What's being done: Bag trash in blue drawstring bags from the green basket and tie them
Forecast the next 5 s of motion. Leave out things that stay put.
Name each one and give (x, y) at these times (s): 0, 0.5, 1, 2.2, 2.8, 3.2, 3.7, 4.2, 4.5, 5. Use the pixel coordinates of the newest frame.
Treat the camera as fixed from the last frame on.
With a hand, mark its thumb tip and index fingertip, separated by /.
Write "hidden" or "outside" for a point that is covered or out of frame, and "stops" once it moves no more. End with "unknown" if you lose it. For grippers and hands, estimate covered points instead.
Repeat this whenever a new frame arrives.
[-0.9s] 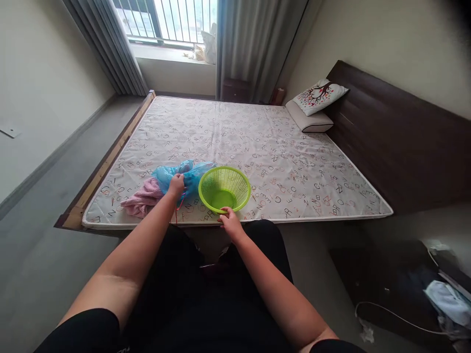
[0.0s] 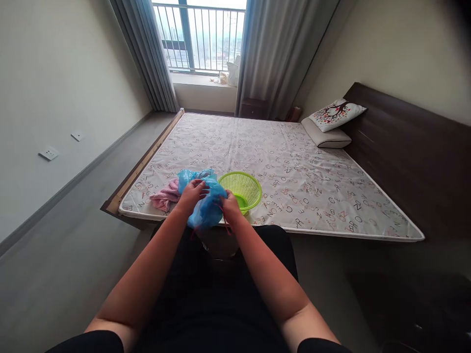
left hand: (205, 182)/(202, 183) (212, 198)/(209, 198) (205, 194)/(202, 192) (205, 187)/(207, 186) (203, 193)/(207, 194) (210, 188)/(208, 194) (208, 189)/(205, 194) (202, 189)/(202, 192) (194, 191)/(191, 196) (177, 186)/(174, 181)
right hand: (216, 194)/(218, 194) (220, 191)/(224, 189) (227, 189)/(226, 180) (210, 185)/(214, 183) (213, 183)/(217, 184) (210, 184)/(211, 184) (221, 180)/(221, 179) (215, 188)/(216, 189) (224, 185)/(225, 187) (233, 176)/(235, 179)

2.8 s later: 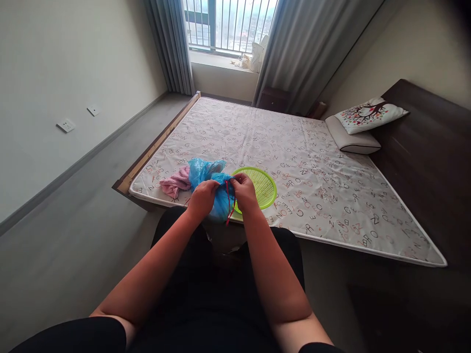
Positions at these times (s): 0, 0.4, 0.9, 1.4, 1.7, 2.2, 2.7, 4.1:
blue drawstring bag: (222, 199) (218, 201) (222, 202) (221, 203) (222, 203) (218, 195) (225, 203) (229, 206)
left hand: (218, 186)/(221, 188) (227, 182)/(222, 188) (224, 183)/(220, 188) (218, 182)/(216, 185) (208, 183)/(205, 188) (190, 175)/(188, 169) (209, 189)/(210, 185) (200, 175)/(199, 175)
right hand: (229, 178)/(233, 179) (227, 179)/(227, 178) (239, 175)/(238, 174) (230, 182)/(231, 184) (240, 181)/(241, 183) (253, 173)/(253, 175) (247, 177)/(249, 178) (249, 179)/(249, 177)

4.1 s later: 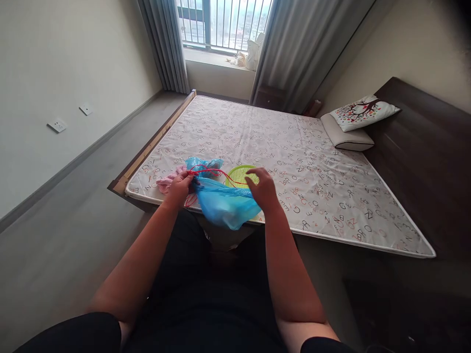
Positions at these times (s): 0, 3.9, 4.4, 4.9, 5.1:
blue drawstring bag: (227, 204) (190, 193) (188, 166) (208, 169) (211, 170)
left hand: (197, 173)/(196, 174) (170, 186)/(171, 184) (201, 174)/(192, 164) (215, 183)/(204, 168) (220, 181)/(215, 172)

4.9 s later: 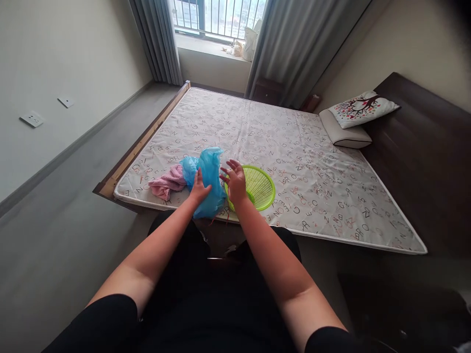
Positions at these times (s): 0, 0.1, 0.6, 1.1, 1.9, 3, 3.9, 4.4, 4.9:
blue drawstring bag: (210, 186) (212, 184) (223, 189) stops
blue drawstring bag: (191, 170) (191, 170) (185, 169) (176, 167) hidden hidden hidden (255, 312) (263, 321)
left hand: (212, 186)/(201, 169) (218, 182)/(212, 172) unknown
right hand: (227, 169)/(231, 161) (230, 180)/(232, 173) (248, 191)/(249, 188) (226, 189)/(226, 187) (237, 187)/(240, 187) (228, 194)/(231, 191) (235, 194)/(244, 192) (255, 187)/(257, 190) (257, 189)/(260, 191)

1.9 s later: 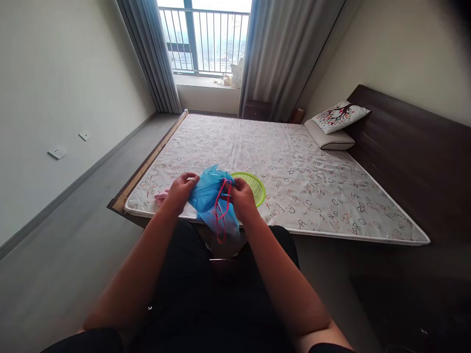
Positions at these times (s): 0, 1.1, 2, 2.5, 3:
blue drawstring bag: (216, 202) (207, 208) (209, 208) (207, 204) (210, 208)
left hand: (201, 178)/(197, 178) (218, 193)/(209, 199) (214, 188)/(211, 193) (189, 183)/(185, 182) (204, 187)/(204, 188)
right hand: (223, 182)/(228, 184) (218, 189)/(221, 188) (223, 188)/(231, 188) (239, 183)/(242, 186) (240, 184)/(245, 187)

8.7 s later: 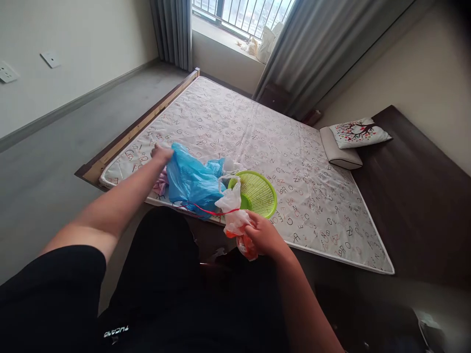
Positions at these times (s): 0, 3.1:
pink cloth: (160, 182) (218, 147)
blue drawstring bag: (191, 182) (204, 199)
left hand: (179, 151)/(165, 142) (203, 129)/(213, 141)
right hand: (246, 227)/(234, 217) (247, 205)/(264, 177)

